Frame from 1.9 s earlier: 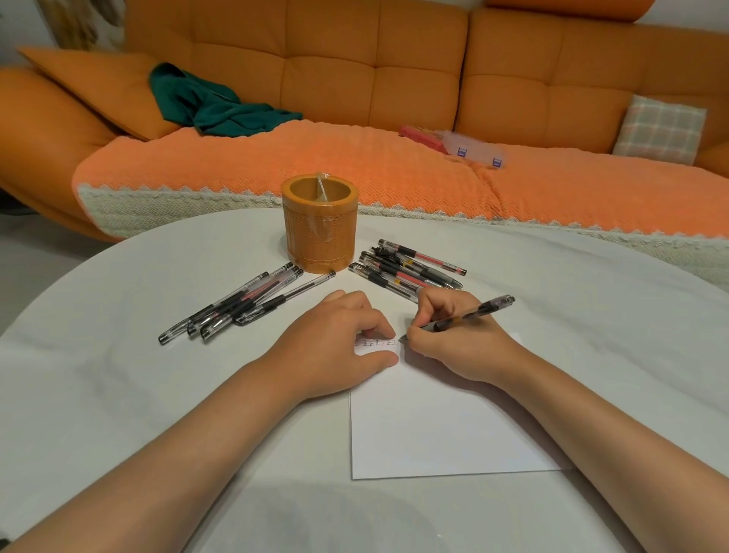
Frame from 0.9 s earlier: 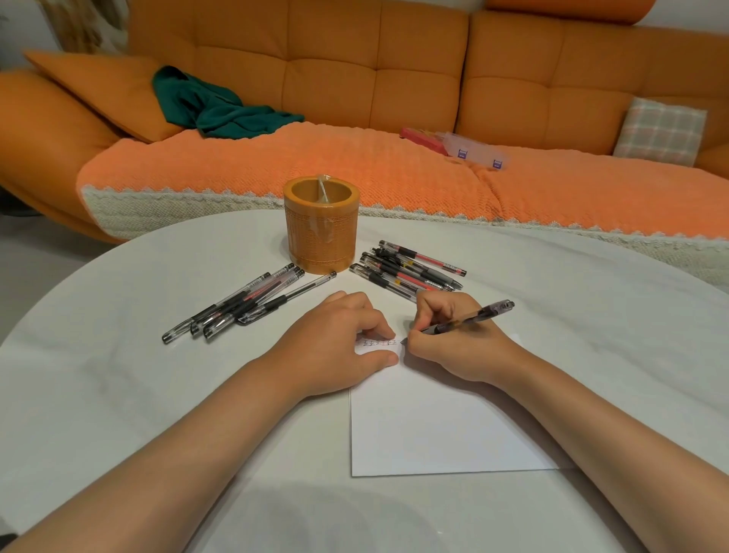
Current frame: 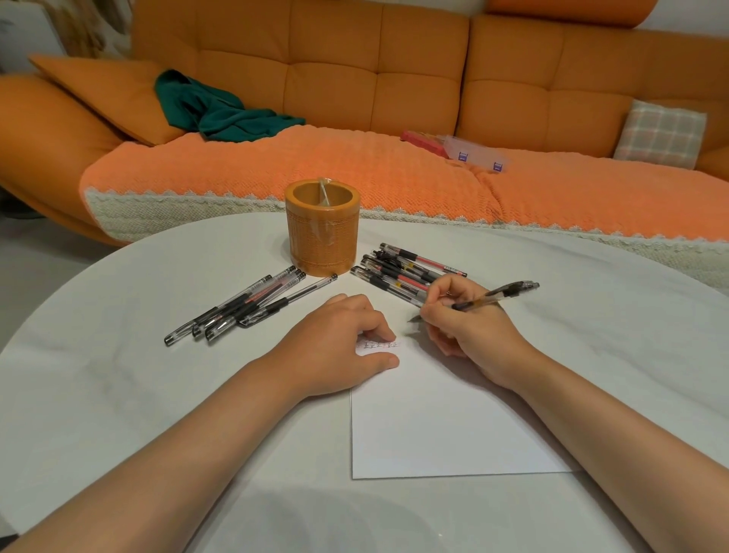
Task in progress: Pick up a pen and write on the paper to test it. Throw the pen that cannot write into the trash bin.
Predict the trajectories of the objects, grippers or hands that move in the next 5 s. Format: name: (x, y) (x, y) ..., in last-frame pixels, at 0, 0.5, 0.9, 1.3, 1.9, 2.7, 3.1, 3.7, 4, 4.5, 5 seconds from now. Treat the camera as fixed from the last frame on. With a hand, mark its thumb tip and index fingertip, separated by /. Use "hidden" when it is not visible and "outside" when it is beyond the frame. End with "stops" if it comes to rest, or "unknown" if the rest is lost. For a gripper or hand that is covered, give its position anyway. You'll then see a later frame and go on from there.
black gel pen with printed barrel: (476, 302) (474, 288) (469, 295) (474, 266) (431, 296) (713, 365) outside outside hidden hidden hidden
clear black gel pen: (288, 301) (288, 301) (288, 301) (288, 301) (288, 301) (288, 301) (288, 301) (288, 301) (288, 301) (288, 301) (282, 315)
left hand: (399, 357)/(395, 340) (397, 358)/(392, 334) (397, 356)/(390, 335) (385, 343)/(381, 331) (300, 292)/(309, 291) (665, 359)/(655, 341) outside outside outside (555, 341)/(543, 327) (275, 304)/(279, 285)
right hand: (423, 309)/(433, 311) (445, 262)/(426, 288) (418, 303)/(423, 310) (435, 262)/(427, 263) (415, 297)/(445, 334) outside/(689, 347) outside outside outside (579, 344)/(573, 359) (312, 313)/(300, 303)

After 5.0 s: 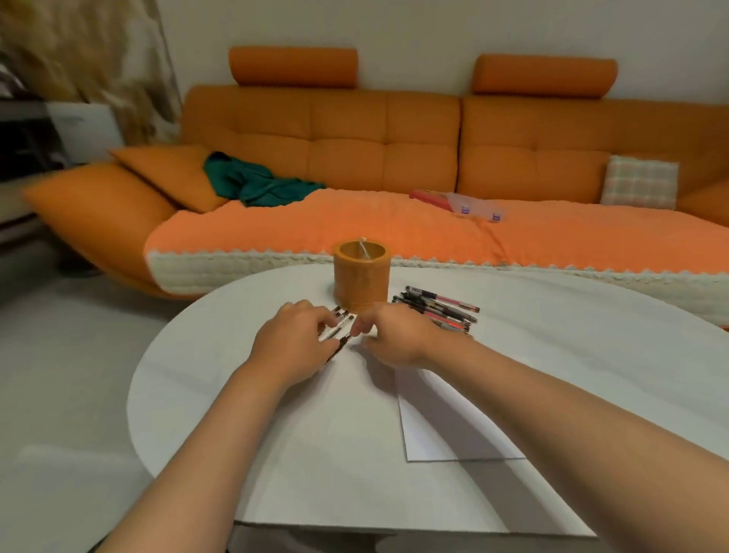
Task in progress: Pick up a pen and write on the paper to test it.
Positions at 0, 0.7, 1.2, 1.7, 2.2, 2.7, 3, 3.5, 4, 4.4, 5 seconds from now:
clear black gel pen: (341, 343) (365, 326) (438, 327) (458, 334) (476, 336) (475, 322) (479, 339) stops
left hand: (338, 334)/(339, 319) (348, 324)/(352, 321) (416, 326)/(419, 320) (425, 340)/(427, 336) (407, 344)/(411, 341) (430, 358)/(419, 345) (430, 358)/(420, 346) (429, 358)/(419, 346) (432, 365)/(421, 349) stops
right hand: (365, 340)/(353, 334) (373, 324)/(367, 322) (425, 327)/(425, 333) (431, 335)/(432, 340) (461, 322)/(437, 314) (448, 339)/(439, 341) (441, 355)/(448, 355) stops

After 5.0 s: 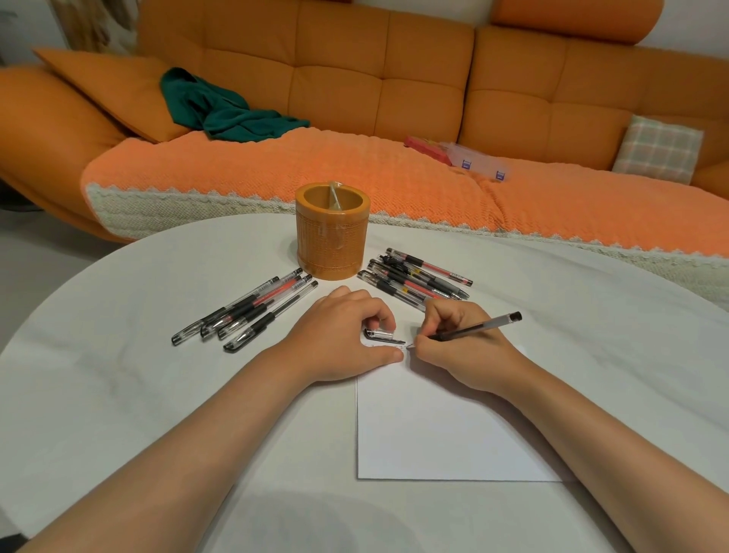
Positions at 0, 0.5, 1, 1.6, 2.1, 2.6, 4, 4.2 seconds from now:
clear black gel pen: (468, 331) (467, 331) (490, 301) (464, 306) (447, 312) (450, 326) hidden hidden
clear pen cap: (383, 335) (383, 336) (383, 335) (382, 313) (389, 305) (422, 332) hidden hidden
white sheet of paper: (449, 410) (449, 410) (444, 408) (434, 397) stops
left hand: (404, 351)/(393, 329) (406, 351)/(394, 330) (403, 350)/(391, 330) (384, 317)/(387, 310) (389, 310)/(393, 302) (422, 303)/(428, 327) (273, 324)/(265, 306) (258, 328)/(255, 315)
right hand: (418, 343)/(432, 344) (419, 348)/(433, 346) (441, 299)/(443, 292) (454, 285)/(438, 272) (438, 309)/(418, 303) (399, 346)/(457, 343) (350, 294)/(335, 285) (296, 307)/(275, 297)

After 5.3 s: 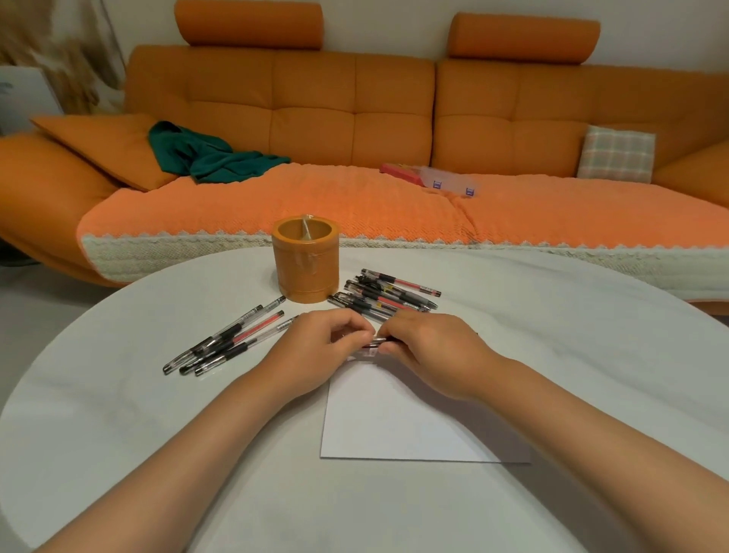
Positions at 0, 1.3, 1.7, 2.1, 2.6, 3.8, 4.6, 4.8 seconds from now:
clear black gel pen: (390, 341) (411, 337) (426, 311) (430, 332) (424, 338) (424, 342) (426, 343) (434, 330)
clear pen cap: (371, 342) (353, 346) (346, 350) (347, 349) (347, 350) stops
white sheet of paper: (412, 404) (412, 404) (421, 420) (411, 416) stops
left hand: (369, 334)/(376, 336) (373, 359)/(371, 342) (348, 354)/(361, 349) (371, 371)/(368, 347) stops
right hand: (380, 340)/(381, 340) (404, 332)/(381, 308) (400, 329)/(389, 324) (394, 347)/(396, 346) (385, 353)/(396, 351) (384, 361)/(397, 357) (385, 363)/(399, 359) (389, 342)/(401, 343)

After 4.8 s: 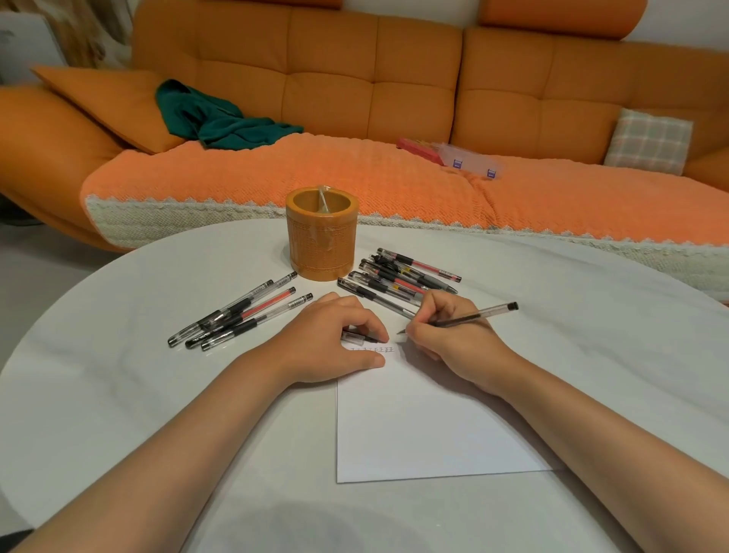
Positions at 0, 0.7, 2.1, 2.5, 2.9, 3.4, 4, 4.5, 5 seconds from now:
clear black gel pen: (460, 319) (440, 323) (414, 338) (377, 304) (362, 301) (366, 296) stops
clear black gel pen: (257, 322) (257, 322) (257, 322) (257, 322) (257, 322) (271, 322) (396, 319) (439, 325) (453, 321)
clear pen cap: (359, 337) (353, 336) (383, 351) (343, 297) hidden hidden hidden hidden hidden
clear pen cap: hidden hidden hidden hidden hidden hidden (352, 316) (384, 321) (392, 320)
left hand: (386, 357)/(389, 335) (357, 341)/(363, 335) (389, 342)/(390, 354) (329, 285)/(335, 284) (267, 309)/(278, 299) (289, 302)/(300, 301) (358, 317)/(363, 310) (392, 324)/(393, 319) (396, 318)/(399, 319)
right hand: (408, 328)/(422, 330) (427, 295)/(411, 285) (369, 357)/(417, 348) (396, 313)/(394, 306) (378, 303)/(379, 304) (364, 295)/(363, 281) (417, 314)/(409, 315) (405, 322)/(395, 319) (401, 322)/(400, 328)

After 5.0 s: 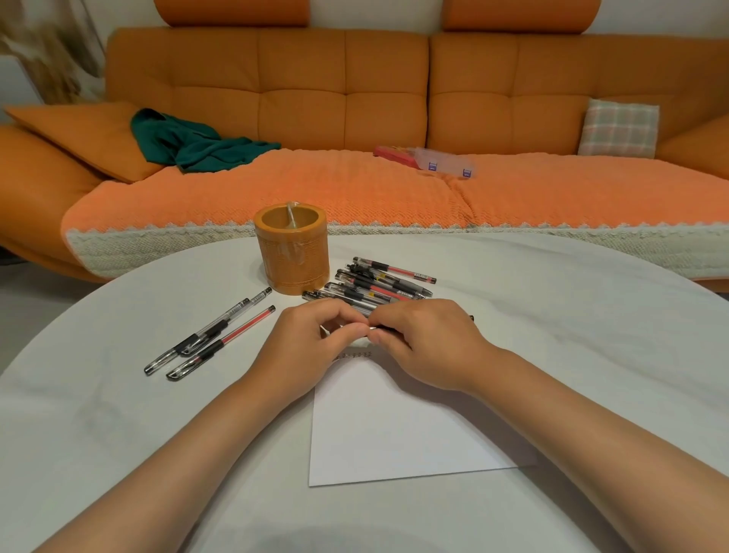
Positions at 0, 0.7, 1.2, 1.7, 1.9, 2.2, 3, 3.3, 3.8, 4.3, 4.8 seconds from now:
clear black gel pen: (404, 326) (402, 334) (401, 301) (409, 335) (407, 334) (403, 334) (409, 340) (408, 339) (408, 340) (409, 339) (414, 308)
clear pen cap: (362, 328) (342, 339) (332, 344) (341, 353) (340, 352) (341, 351) (341, 352) (341, 352) (340, 352) (339, 353) (333, 350)
left hand: (366, 326)/(369, 327) (344, 331)/(350, 333) (352, 345)/(346, 338) (370, 369)/(364, 346) (369, 369)/(364, 346) (370, 369)/(364, 345) (369, 369)/(363, 345) (370, 369)/(364, 345) (369, 368)/(365, 345) (369, 370)/(364, 345) (363, 352)/(362, 341)
right hand: (371, 329)/(372, 336) (406, 318)/(369, 306) (389, 305)/(369, 317) (381, 356)/(385, 351) (381, 352)/(390, 350) (378, 352)/(389, 351) (380, 357)/(393, 353) (380, 356)/(393, 353) (380, 358)/(391, 357) (382, 361)/(396, 356) (398, 307)/(377, 296)

